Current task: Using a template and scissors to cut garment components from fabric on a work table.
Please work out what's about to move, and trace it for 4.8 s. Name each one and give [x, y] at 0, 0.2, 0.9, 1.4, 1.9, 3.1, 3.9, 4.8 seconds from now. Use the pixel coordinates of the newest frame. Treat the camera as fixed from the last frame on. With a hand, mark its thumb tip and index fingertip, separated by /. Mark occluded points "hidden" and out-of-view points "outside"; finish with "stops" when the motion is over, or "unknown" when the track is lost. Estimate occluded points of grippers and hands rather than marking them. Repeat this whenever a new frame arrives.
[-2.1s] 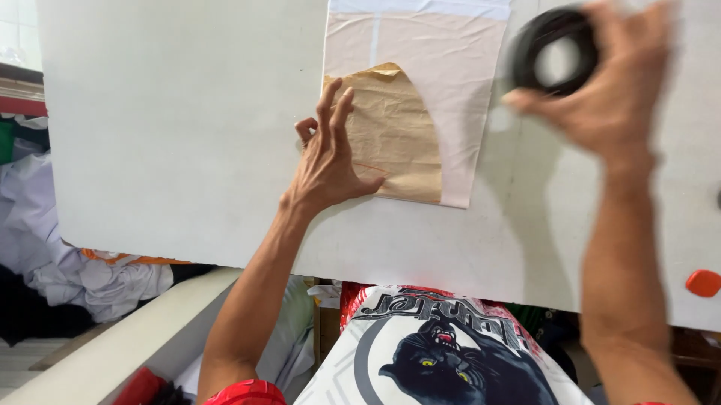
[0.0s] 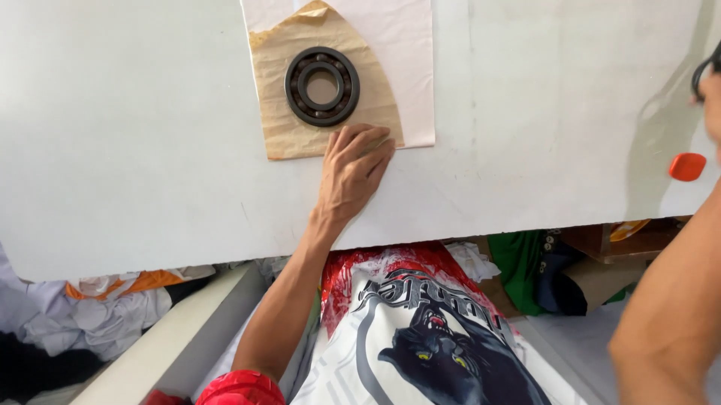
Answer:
large black tailor's scissors: [707, 74] [622, 134] [419, 224] [421, 224] [424, 217] [430, 199] [430, 183] [434, 181]
left hand: [392, 149]/[392, 145] [389, 146]/[390, 144] [385, 141]/[386, 142] [384, 139]/[387, 140] [384, 138]/[388, 137] [384, 134]/[387, 134] [381, 136]/[385, 134] [361, 93]/[331, 29]
right hand: [696, 97]/[685, 89] [608, 187]/[627, 147] [410, 276]/[425, 241] [413, 277]/[428, 243] [417, 271]/[430, 236] [423, 254]/[434, 218] [427, 241]/[437, 200] [435, 232]/[448, 192]

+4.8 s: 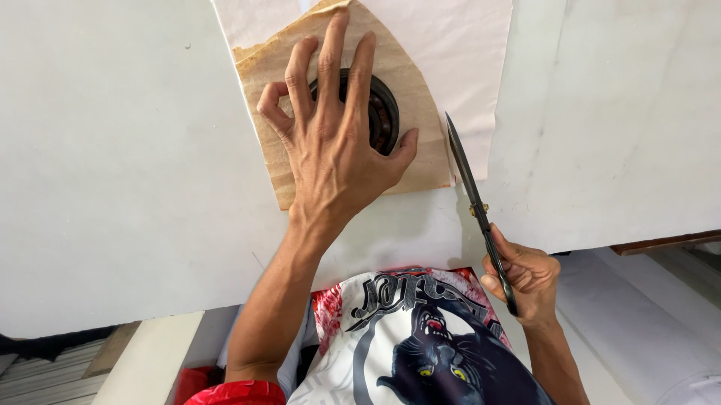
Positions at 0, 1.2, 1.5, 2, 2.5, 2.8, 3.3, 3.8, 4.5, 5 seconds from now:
large black tailor's scissors: [479, 209] [485, 185] [486, 182] [490, 178] [492, 169] [491, 162] [495, 150] [494, 137] [496, 126] [493, 116]
left hand: [406, 131]/[369, 47] [399, 135]/[359, 39] [400, 138]/[354, 39] [399, 139]/[352, 39] [396, 135]/[348, 26] [392, 132]/[348, 26] [389, 129]/[348, 24] [381, 126]/[347, 24] [370, 120]/[337, 10] [373, 125]/[338, 11]
right hand: [479, 272]/[496, 227] [491, 254]/[505, 203] [493, 250]/[504, 200] [498, 247]/[511, 194] [504, 239]/[513, 185] [504, 231]/[510, 179] [513, 221]/[515, 167] [513, 209]/[516, 150] [518, 200]/[519, 138] [514, 191]/[515, 127]

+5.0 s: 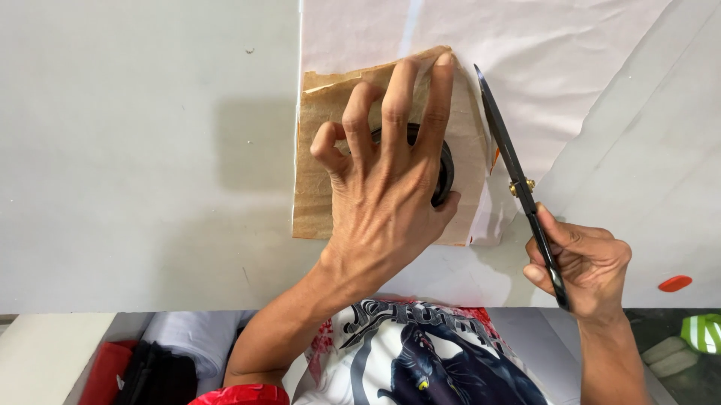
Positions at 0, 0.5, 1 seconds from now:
large black tailor's scissors: [522, 188] [528, 181] [534, 169]
right hand: [520, 262]/[542, 209] [528, 258]/[551, 200] [536, 248]/[559, 187]

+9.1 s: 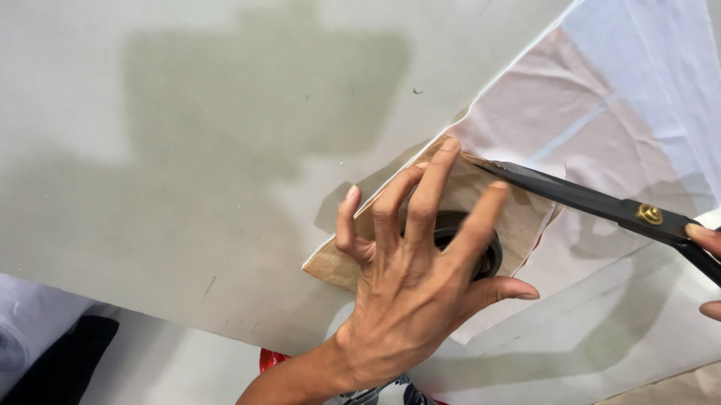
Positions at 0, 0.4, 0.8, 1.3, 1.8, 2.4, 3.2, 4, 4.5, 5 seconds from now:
large black tailor's scissors: hidden [623, 233] [599, 254] [598, 254] [604, 254] [591, 252] [584, 240] [616, 349] [617, 344] [640, 392]
pale pink fabric offcut: [620, 129] [620, 129] [620, 129] [620, 129] [620, 129] [620, 129] [620, 129] [693, 358] [677, 347] [677, 347]
left hand: [542, 290]/[503, 194] [439, 196]/[456, 180] [402, 191]/[453, 175] [410, 175]/[451, 173] [411, 173]/[443, 176] [420, 162]/[443, 160] [435, 168]/[445, 155] [341, 150]/[343, 150] [358, 146]/[363, 150] [291, 324]/[289, 326]

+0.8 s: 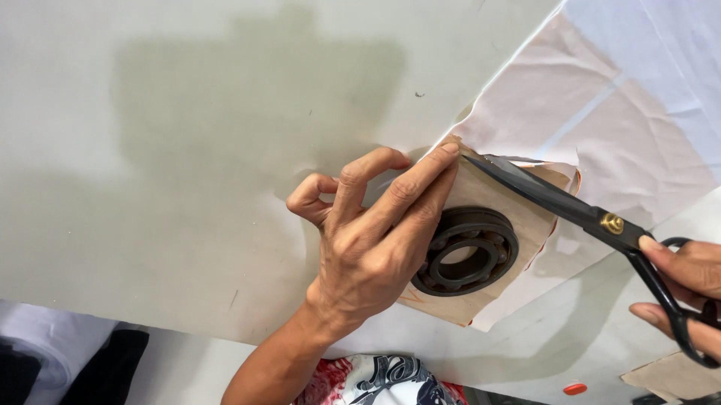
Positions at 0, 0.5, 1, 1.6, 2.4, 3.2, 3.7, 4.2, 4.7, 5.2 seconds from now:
black ball bearing weight: [464, 251] [464, 251] [464, 251] [464, 251] [464, 251] [464, 251] [464, 251] [464, 251] [452, 256] [483, 354]
large black tailor's scissors: [609, 224] [608, 224] [615, 223] [601, 223] [593, 211] [635, 317] [635, 311] [651, 310] stops
pale pink fabric offcut: [631, 129] [631, 129] [631, 129] [631, 129] [631, 129] [699, 295] [696, 309] stops
left hand: [403, 184]/[452, 162] [409, 168]/[450, 161] [410, 166]/[443, 165] [418, 154]/[441, 149] [434, 158]/[443, 144] [339, 152]/[341, 153] [356, 146]/[360, 149] [310, 320]/[308, 323] [348, 310]/[341, 312] [345, 314]/[328, 301]
right hand: [639, 315]/[639, 229] [624, 299]/[636, 230] [628, 303]/[644, 227] [612, 301]/[628, 226] [603, 295]/[616, 222] [560, 334]/[619, 330] [559, 320]/[611, 321] [531, 339]/[566, 342] [393, 301]/[522, 237] [445, 359]/[519, 358]

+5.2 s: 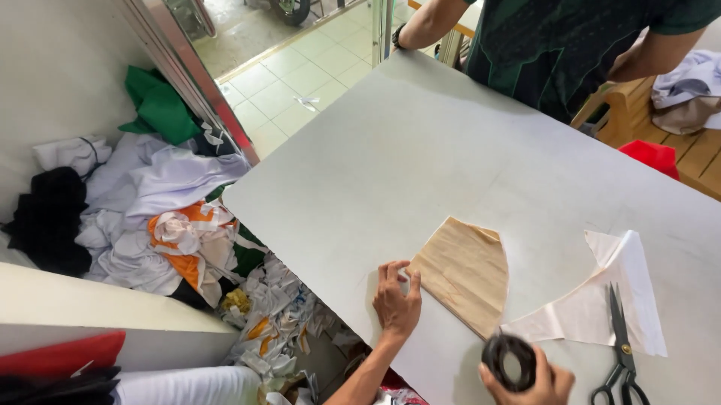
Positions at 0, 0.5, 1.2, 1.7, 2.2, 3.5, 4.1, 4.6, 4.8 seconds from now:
black ball bearing weight: [509, 362] [548, 392] [557, 397] stops
small brown paper sleeve template: [464, 270] [464, 270] [464, 270] [464, 270] [464, 270] outside outside outside outside
pale pink fabric offcut: [599, 299] [599, 299] [597, 292] outside outside hidden hidden hidden hidden
left hand: [416, 273]/[409, 266] [430, 266]/[418, 265] [428, 266]/[421, 271] [400, 255]/[400, 257] outside outside/[500, 402] outside outside outside
right hand: [482, 366]/[528, 347] [516, 401]/[576, 376] [642, 317]/[666, 329] outside [456, 379]/[451, 354] outside outside outside outside

